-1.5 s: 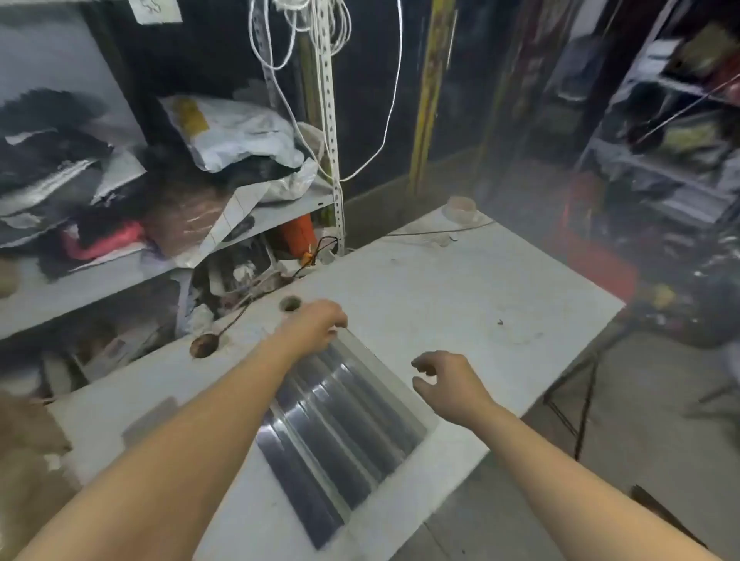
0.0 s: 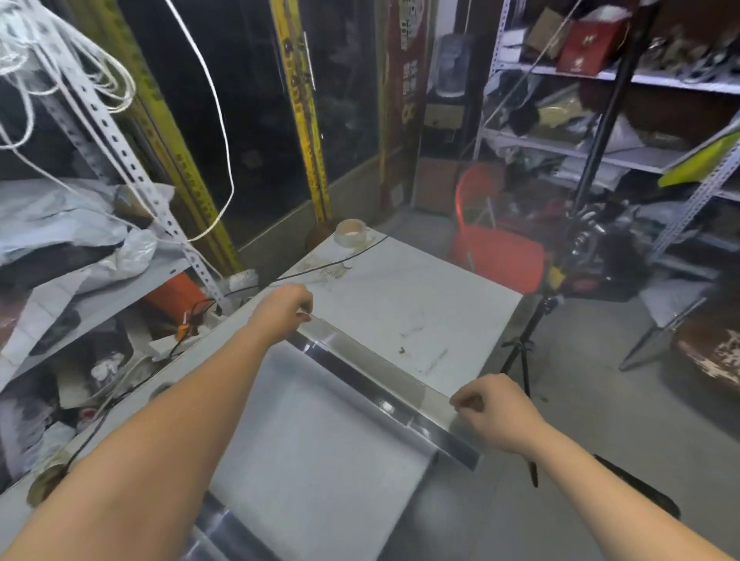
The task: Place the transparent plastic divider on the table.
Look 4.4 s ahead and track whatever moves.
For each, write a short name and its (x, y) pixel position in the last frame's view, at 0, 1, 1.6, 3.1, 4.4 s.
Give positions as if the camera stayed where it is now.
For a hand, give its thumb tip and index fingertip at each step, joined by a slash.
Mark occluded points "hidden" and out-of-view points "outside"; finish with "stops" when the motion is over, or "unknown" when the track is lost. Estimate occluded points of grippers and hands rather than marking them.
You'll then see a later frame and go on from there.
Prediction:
clear plastic divider with black strip: (382, 382) (402, 313) (400, 309) (399, 303) (399, 303)
clear plastic divider with black strip: (227, 529) (227, 529) (227, 529) (227, 529) (226, 509)
left hand: (308, 316)/(307, 312) (348, 257)/(347, 256) (345, 254)/(346, 249) outside/(86, 550) (115, 462)/(132, 462)
right hand: (461, 406)/(450, 405) (461, 316)/(457, 325) (456, 305)/(447, 306) (291, 491)/(265, 453) (259, 507)/(248, 507)

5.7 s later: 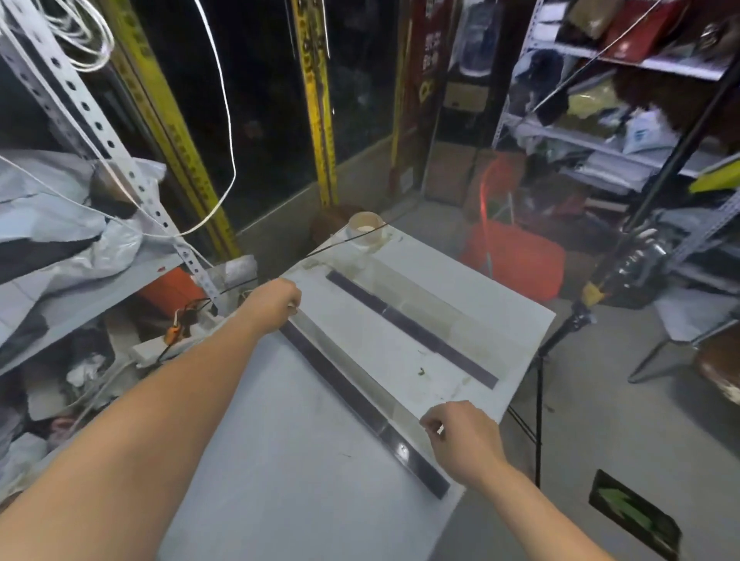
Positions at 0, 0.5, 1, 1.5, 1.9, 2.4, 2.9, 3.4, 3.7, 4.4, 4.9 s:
clear plastic divider with black strip: outside outside outside outside outside outside outside outside outside (266, 525) (284, 494)
left hand: (293, 307)/(295, 304) (295, 305)/(294, 304) (288, 310)/(293, 307) (285, 312)/(296, 292) (239, 359)/(231, 335) outside outside outside outside (174, 425)/(175, 423) (201, 392)/(204, 389)
right hand: (445, 426)/(424, 429) (437, 414)/(420, 411) (438, 414)/(423, 413) (428, 414)/(421, 387) (415, 427)/(377, 392) outside outside outside outside outside (343, 550)/(329, 535)

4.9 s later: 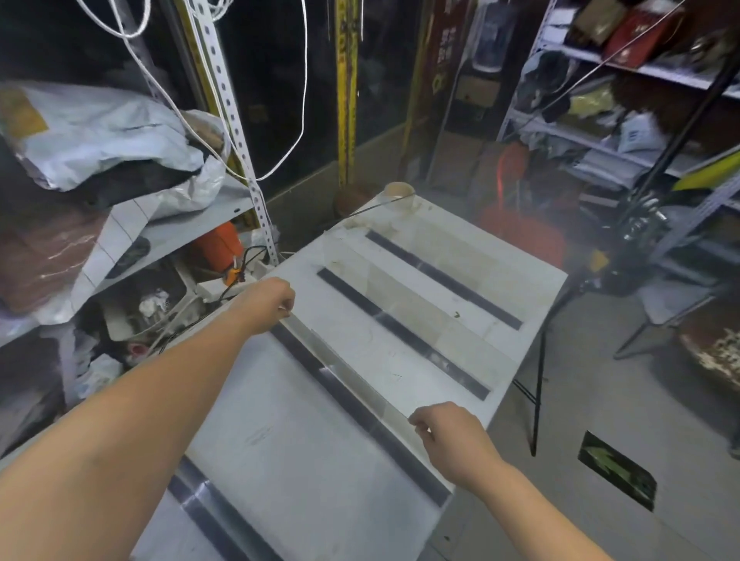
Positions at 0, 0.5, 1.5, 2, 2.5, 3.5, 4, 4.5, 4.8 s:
clear plastic divider with black strip: (358, 393) (355, 393) (344, 400) stops
clear plastic divider with black strip: (220, 509) (220, 509) (220, 509) (220, 509) (220, 509) (267, 488) (272, 482) stops
left hand: (288, 308)/(288, 306) (285, 308)/(287, 307) (195, 390)/(173, 377) outside outside/(139, 551) (170, 424)/(170, 421) (188, 383)/(187, 378) (184, 381)/(186, 377) (181, 387)/(196, 358)
right hand: (426, 417)/(408, 413) (423, 413)/(408, 408) (371, 431)/(362, 401) (258, 544)/(230, 497) outside/(223, 521) (311, 533)/(302, 538) (324, 539)/(311, 536) (330, 542)/(317, 539) (314, 547)/(311, 518)

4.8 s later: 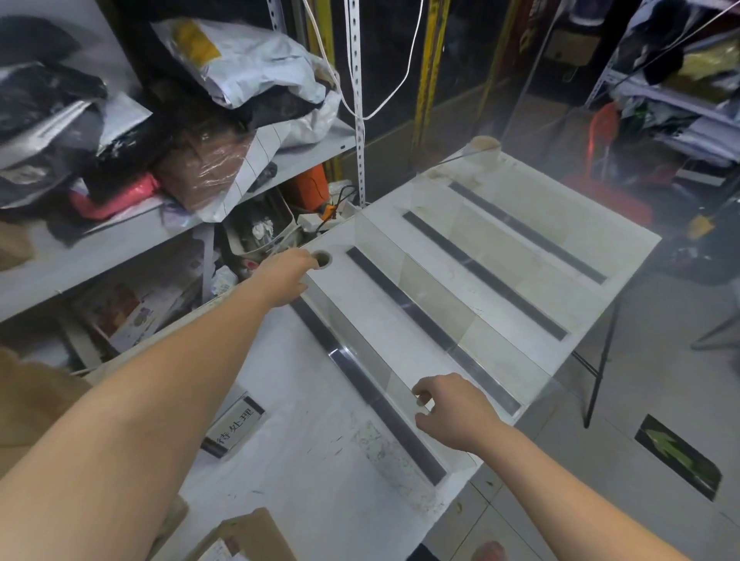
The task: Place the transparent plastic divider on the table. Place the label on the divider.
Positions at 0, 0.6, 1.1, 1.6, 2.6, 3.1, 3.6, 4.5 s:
label stand reading 待处理: (234, 427) (234, 427) (235, 426) (229, 417) (185, 342) (233, 316) (269, 310) (268, 325)
label stand reading 异常件: hidden hidden hidden hidden (241, 377) (333, 272) (382, 228) (473, 160)
left hand: (306, 282)/(317, 263) (255, 350)/(250, 324) (222, 455)/(213, 432) (198, 417)/(208, 413) (148, 337)/(152, 327) (212, 306)/(216, 301) (254, 300)/(260, 296) (322, 227)/(305, 223)
right hand: (419, 409)/(412, 393) (395, 384)/(386, 346) (345, 396)/(325, 375) (278, 389)/(260, 384) (249, 359)/(236, 356) (357, 255)/(341, 249) (401, 214)/(390, 205) (504, 139)/(494, 136)

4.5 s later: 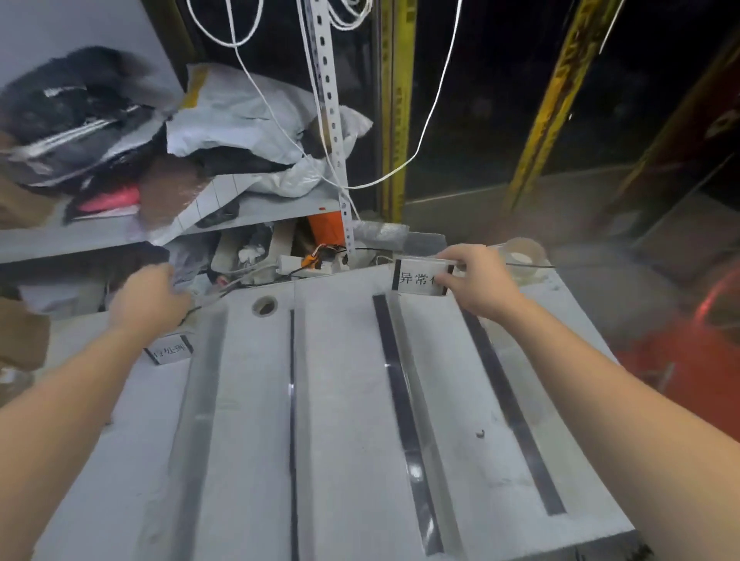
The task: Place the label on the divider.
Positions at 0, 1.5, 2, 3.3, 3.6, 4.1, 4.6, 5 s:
label stand reading 异常件: (422, 278) (434, 311) stops
label stand reading 处理中: (44, 427) (44, 427) (43, 430) (101, 341) (201, 316) (243, 322) (259, 332) (259, 333)
label stand reading 已完成: hidden hidden hidden (127, 355) (286, 311) (327, 312) (333, 326) (337, 324)
left hand: (182, 294)/(175, 283) (157, 355)/(150, 327) outside/(17, 421) (90, 359)/(82, 350) (184, 321)/(182, 314) (229, 322)/(231, 315) (242, 326)/(247, 320) (239, 325)/(245, 326)
right hand: (438, 274)/(432, 265) (322, 282)/(316, 265) (80, 386)/(84, 369) (147, 343)/(156, 331) (305, 309)/(314, 300) (341, 310)/(343, 303) (343, 320)/(342, 318) (352, 319)/(345, 315)

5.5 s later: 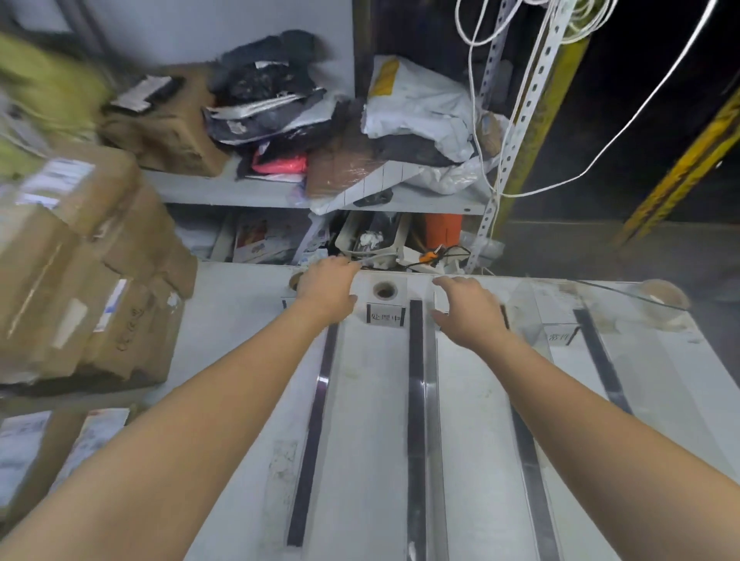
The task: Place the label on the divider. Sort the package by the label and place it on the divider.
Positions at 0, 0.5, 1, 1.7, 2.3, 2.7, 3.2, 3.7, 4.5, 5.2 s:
cardboard box labeled 已完成: (29, 283) (29, 283) (23, 273) (73, 266) (262, 282) (494, 357) (514, 381) (495, 391) (484, 414) (484, 414)
left hand: (354, 293)/(357, 265) (134, 414)/(123, 359) outside outside (156, 402)/(137, 311) (513, 466)/(471, 375) (519, 417)/(491, 369) (504, 427)/(478, 391) (421, 415)/(398, 354) outside
right hand: (432, 308)/(435, 277) (242, 419)/(249, 361) outside outside (190, 414)/(216, 359) (558, 472)/(561, 417) (548, 423)/(547, 396) (521, 424)/(522, 403) (505, 415)/(492, 368) outside

